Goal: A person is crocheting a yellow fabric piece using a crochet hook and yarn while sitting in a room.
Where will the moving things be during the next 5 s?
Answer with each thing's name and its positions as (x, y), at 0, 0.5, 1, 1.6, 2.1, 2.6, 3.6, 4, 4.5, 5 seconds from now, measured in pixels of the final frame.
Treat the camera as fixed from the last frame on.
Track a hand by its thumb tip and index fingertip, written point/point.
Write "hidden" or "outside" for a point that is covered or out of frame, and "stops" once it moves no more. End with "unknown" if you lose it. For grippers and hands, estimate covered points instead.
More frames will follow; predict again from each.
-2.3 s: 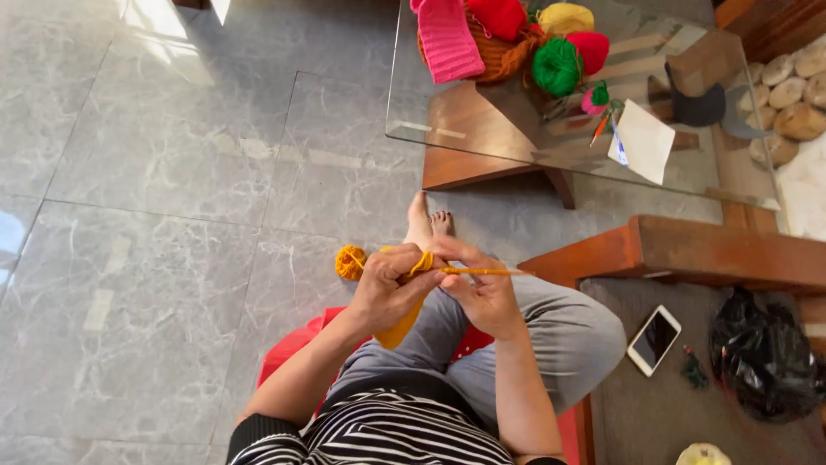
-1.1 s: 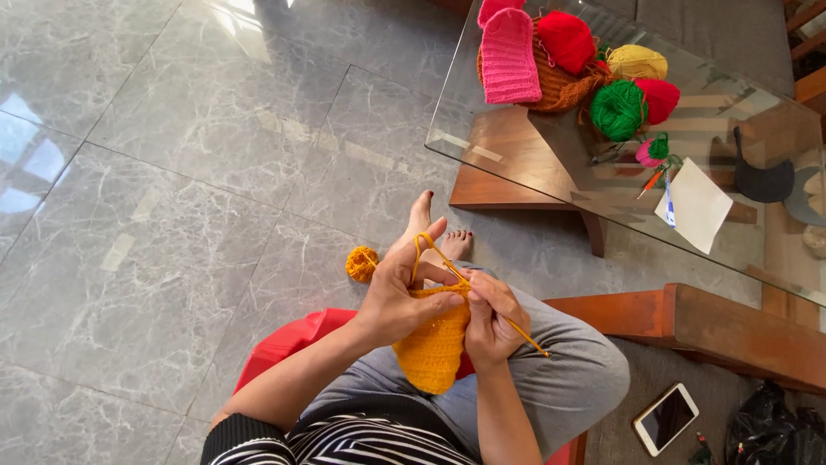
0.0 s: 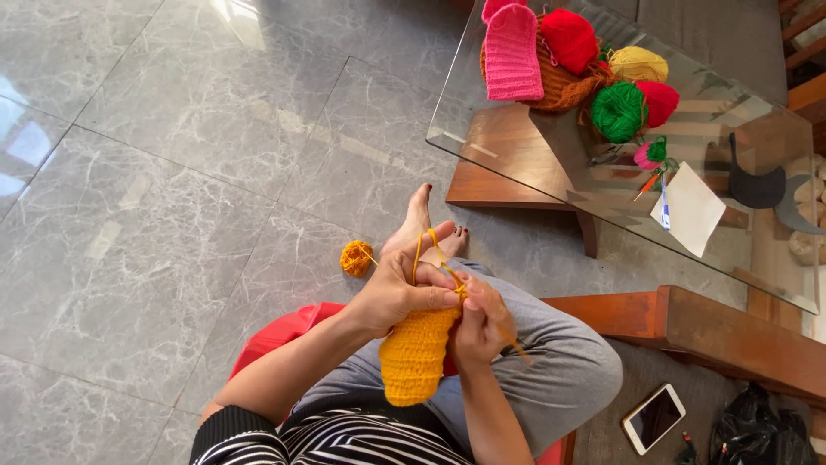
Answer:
yellow crocheted piece: (417, 353) (406, 348) (401, 349) (416, 346) (414, 344) (419, 343) (409, 347) (391, 349) (428, 336) (432, 347)
orange crochet hook: (490, 316) (518, 306) (520, 310) (489, 316) (496, 311) (493, 334) (511, 339) (519, 329) (519, 293) (509, 344)
left hand: (457, 303)/(449, 228) (450, 315)/(454, 232) (448, 314)/(464, 246) (462, 296)/(449, 211) (452, 295)/(447, 222) (451, 293)/(454, 274) (457, 305)/(465, 242) (432, 310)/(455, 264) (447, 313)/(459, 255) (465, 318)/(478, 267)
right hand: (471, 295)/(470, 288) (507, 300)/(489, 298) (506, 303)/(492, 302) (461, 293)/(460, 287) (481, 302)/(474, 287) (481, 317)/(476, 303) (497, 326)/(489, 313) (511, 328)/(494, 318) (508, 287)/(492, 289) (495, 315)/(492, 311)

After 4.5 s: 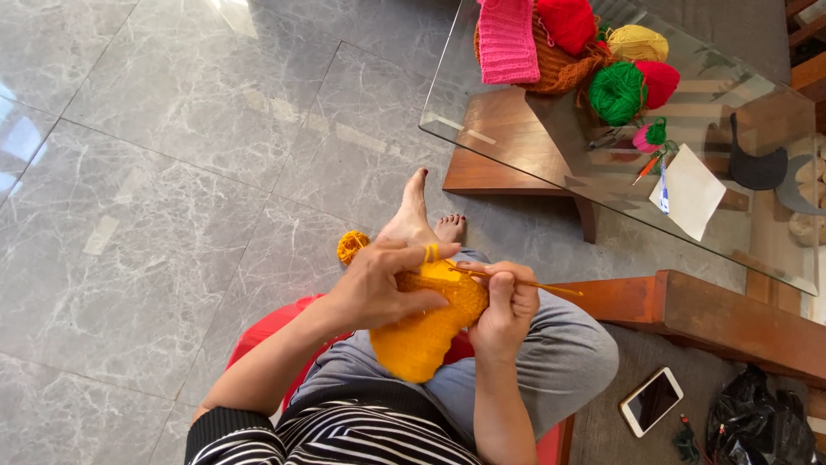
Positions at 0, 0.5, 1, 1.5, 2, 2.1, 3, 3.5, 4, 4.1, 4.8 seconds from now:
yellow crocheted piece: (423, 325) (428, 337) (410, 336) (410, 329) (412, 328) (418, 332) (415, 323) (417, 321) (419, 335) (419, 332) (409, 330)
orange crochet hook: (516, 280) (506, 332) (513, 286) (501, 314) (464, 330) (473, 331) (491, 304) (496, 289) (483, 322) (492, 305) (516, 304)
left hand: (443, 302)/(454, 243) (461, 306)/(474, 254) (441, 302)/(456, 259) (434, 295)/(440, 288) (453, 293)/(453, 246) (458, 300)/(462, 242) (449, 289)/(464, 253) (455, 312)/(464, 225) (461, 306)/(458, 230) (456, 299)/(459, 236) (437, 296)/(453, 265)
right hand: (504, 274)/(489, 276) (492, 303)/(489, 299) (507, 284)/(490, 285) (465, 300)/(458, 294) (442, 296)/(446, 286) (455, 301)/(456, 292) (470, 289)/(464, 285) (488, 282)/(473, 281) (465, 297)/(464, 289) (478, 292)/(472, 283) (511, 297)/(495, 298)

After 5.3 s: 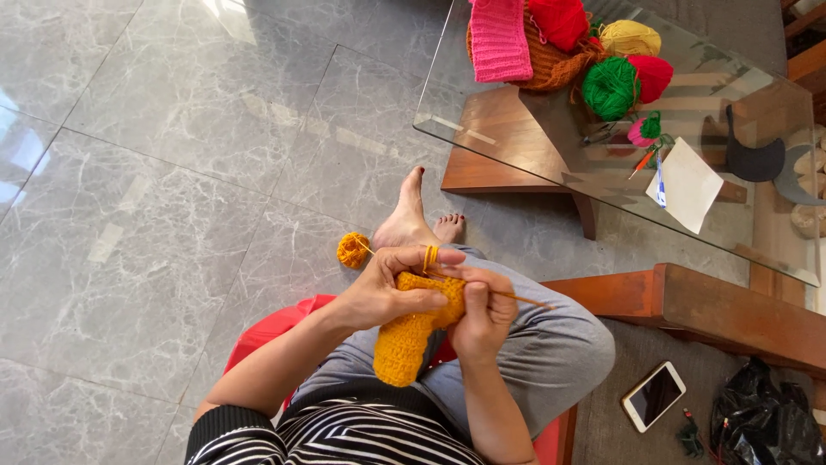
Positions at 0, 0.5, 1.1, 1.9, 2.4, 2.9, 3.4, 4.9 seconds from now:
yellow crocheted piece: (410, 329) (435, 327) (407, 339) (404, 322) (402, 326) (404, 329) (409, 333) (404, 326)
orange crochet hook: (497, 292) (509, 289) (471, 307) (501, 322) (490, 341) (489, 351) (507, 310) (482, 345)
left hand: (443, 305)/(457, 263) (407, 273)/(401, 290) (447, 296)/(436, 230) (435, 289)/(436, 220) (431, 283)/(436, 218) (430, 278)/(441, 228) (442, 289)/(447, 236) (427, 275)/(432, 245)
right hand: (487, 284)/(478, 284) (509, 285)/(494, 287) (449, 290)/(451, 283) (481, 306)/(473, 293) (471, 327)/(468, 311) (468, 327)/(467, 313) (488, 299)/(476, 294) (462, 322)/(465, 311)

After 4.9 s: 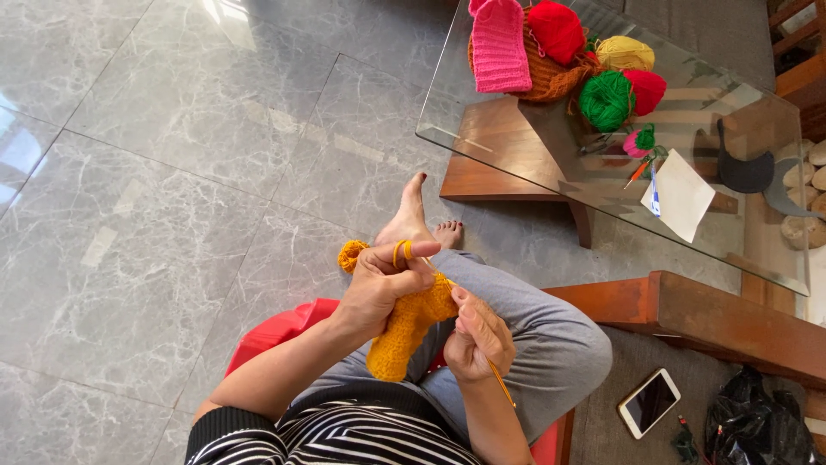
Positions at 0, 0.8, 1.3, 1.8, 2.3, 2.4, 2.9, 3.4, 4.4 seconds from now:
yellow crocheted piece: (407, 327) (383, 322) (386, 326) (384, 339) (418, 325) (429, 325) (449, 356) (421, 327) (420, 323)
orange crochet hook: (483, 346) (507, 300) (507, 315) (507, 311) (504, 287) (508, 284) (515, 301) (489, 336) (497, 298)
left hand: (429, 277)/(434, 248) (427, 287)/(426, 270) (434, 306)/(433, 273) (425, 316)/(431, 276) (440, 274)/(426, 194) (427, 254)/(421, 197) (396, 262)/(392, 283) (451, 302)/(424, 206) (448, 306)/(449, 236)
right hand: (464, 323)/(466, 312) (494, 299)/(481, 293) (483, 307)/(475, 299) (494, 312)/(479, 306) (492, 279)/(480, 277) (498, 278)/(485, 278) (513, 297)/(497, 299) (458, 307)/(456, 297) (498, 293)/(494, 286)

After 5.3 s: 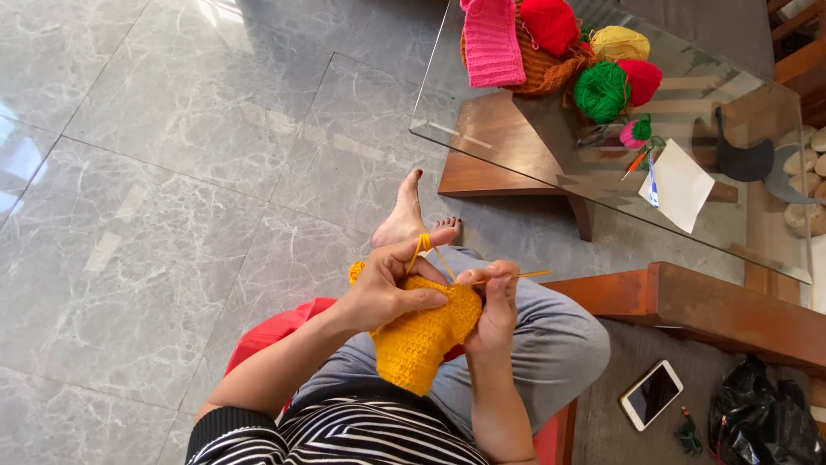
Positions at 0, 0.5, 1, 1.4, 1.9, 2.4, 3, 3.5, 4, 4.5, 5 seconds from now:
yellow crocheted piece: (419, 335) (410, 332) (415, 323) (416, 322) (412, 322) (411, 323) (417, 327) (412, 326) (408, 322) (393, 331) (396, 334)
orange crochet hook: (490, 280) (511, 291) (470, 327) (481, 322) (460, 311) (489, 321) (495, 286) (493, 305) (484, 312) (486, 335) (491, 320)
left hand: (445, 303)/(452, 237) (439, 302)/(451, 259) (430, 290)/(441, 265) (433, 285)/(441, 256) (435, 279)/(426, 222) (440, 283)/(436, 234) (437, 286)/(442, 248) (433, 282)/(440, 246) (435, 282)/(434, 246) (425, 292)/(434, 257) (421, 294)/(440, 270)
right hand: (507, 278)/(496, 273) (507, 288)/(492, 282) (450, 308)/(445, 295) (463, 299)/(453, 290) (444, 288)/(445, 281) (472, 303)/(465, 293) (500, 282)/(484, 282) (486, 293)/(476, 292) (474, 299)/(470, 292) (456, 322)/(454, 313) (464, 304)/(459, 301)

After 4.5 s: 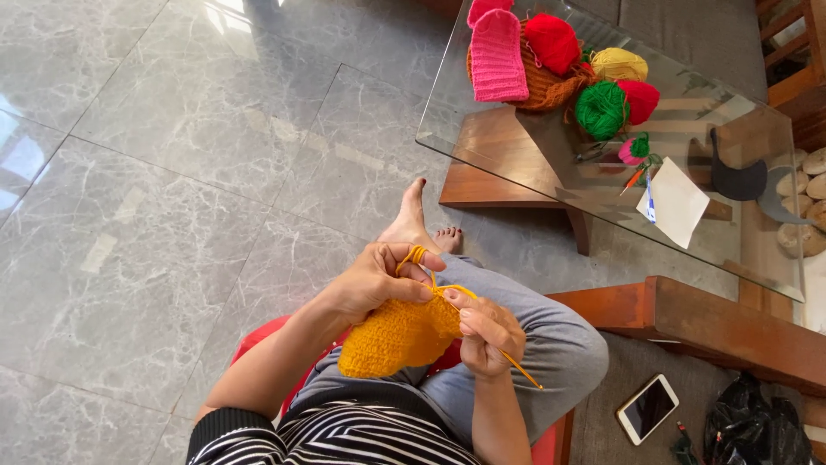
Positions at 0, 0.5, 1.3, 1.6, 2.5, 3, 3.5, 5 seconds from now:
yellow crocheted piece: (398, 333) (401, 336) (403, 325) (405, 330) (406, 332) (421, 332) (429, 336) (427, 336)
orange crochet hook: (489, 340) (494, 324) (480, 342) (475, 333) (496, 306) (499, 295) (493, 312) (483, 322)
left hand: (430, 297)/(438, 263) (426, 298)/(445, 275) (431, 293)/(442, 256) (416, 297)/(420, 301) (430, 296)/(443, 282) (443, 293)/(452, 256) (457, 296)/(457, 251) (461, 303)/(434, 218)
right hand: (460, 326)/(458, 318) (469, 308)/(463, 306) (454, 321)/(452, 316) (458, 323)/(452, 315) (479, 300)/(469, 294) (499, 290)/(488, 290) (474, 294)/(472, 290) (468, 300)/(470, 294)

